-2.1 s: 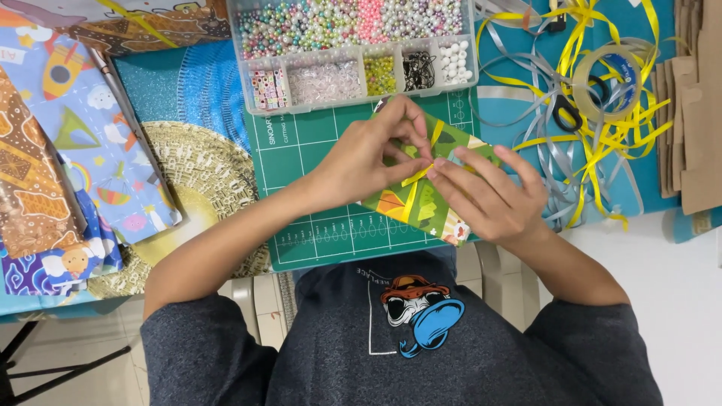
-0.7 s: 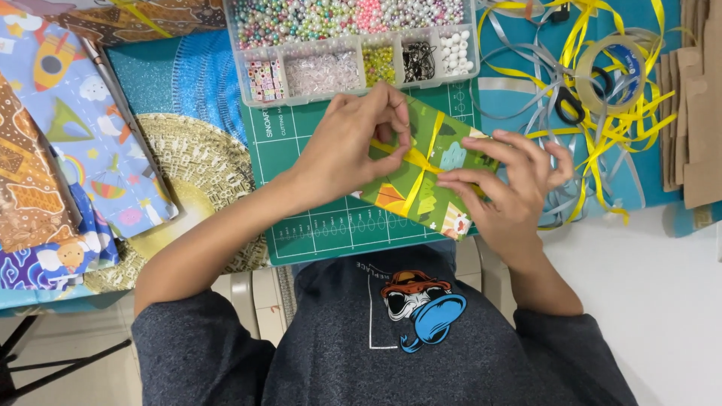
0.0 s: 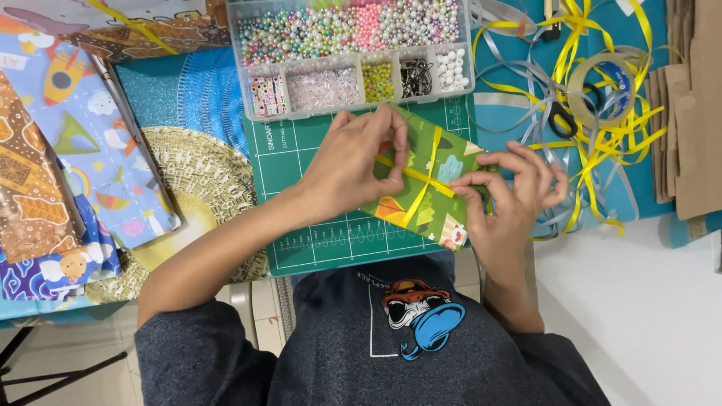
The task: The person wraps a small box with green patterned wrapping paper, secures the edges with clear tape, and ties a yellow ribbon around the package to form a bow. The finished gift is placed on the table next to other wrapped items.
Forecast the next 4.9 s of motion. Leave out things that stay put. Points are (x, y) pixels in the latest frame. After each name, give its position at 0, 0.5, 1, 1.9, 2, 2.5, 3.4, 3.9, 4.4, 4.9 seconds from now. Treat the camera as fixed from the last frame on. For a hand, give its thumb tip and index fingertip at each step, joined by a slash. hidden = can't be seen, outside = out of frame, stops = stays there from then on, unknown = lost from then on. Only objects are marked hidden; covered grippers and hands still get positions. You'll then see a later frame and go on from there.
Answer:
green wrapped gift box with yellow ribbon: (429, 178) (425, 178) (414, 192) stops
left hand: (394, 176)/(402, 148) (388, 164)/(395, 124) (365, 214)/(338, 156) (400, 196)/(387, 169) (399, 188)/(398, 170) (390, 192)/(408, 165) (399, 188)/(405, 169) (420, 199)/(413, 167) (404, 190)/(405, 164) (409, 194)/(395, 152)
right hand: (447, 177)/(459, 186) (482, 194)/(519, 164) (463, 192)/(469, 152) (431, 194)/(442, 197) (433, 192)/(442, 197) (428, 195)/(440, 184) (428, 194)/(437, 196) stops

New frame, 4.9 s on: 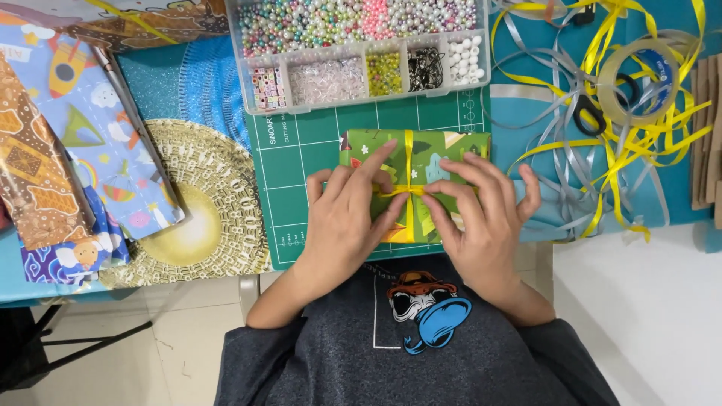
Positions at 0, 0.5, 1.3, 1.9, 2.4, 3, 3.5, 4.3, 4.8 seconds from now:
green wrapped gift box with yellow ribbon: (413, 187) (413, 188) (415, 188) (415, 189) (413, 188) (414, 187) (416, 191) (402, 185) (159, 113)
left hand: (407, 190)/(390, 146) (402, 190)/(397, 153) (402, 192)/(399, 165) (419, 200)/(416, 190) (418, 196)/(413, 188) (410, 196)/(407, 196) (354, 205)/(370, 168) (366, 241)/(312, 168) (162, 193)/(45, 162)
right hand: (423, 190)/(433, 192) (423, 193)/(433, 193) (427, 193)/(430, 188) (424, 198)/(431, 187) (425, 198)/(426, 192) (428, 199)/(431, 189) (461, 195)/(485, 164) (415, 270)/(461, 178) (267, 169)/(221, 105)

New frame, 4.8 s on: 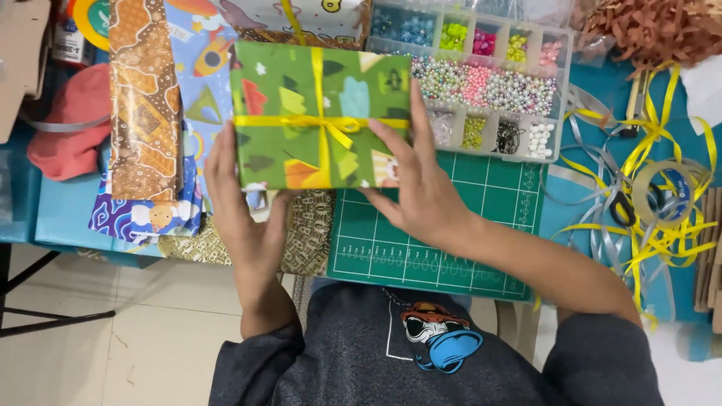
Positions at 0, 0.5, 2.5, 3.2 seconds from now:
green wrapped gift box with yellow ribbon: (323, 117) (274, 90) (280, 100) (280, 100)
left hand: (283, 181)/(226, 131) (264, 146)/(195, 90) outside (587, 54)/(611, 48)
right hand: (361, 185)/(371, 125) (316, 153)/(304, 107) (383, 206)/(379, 207) (384, 213)/(384, 213)

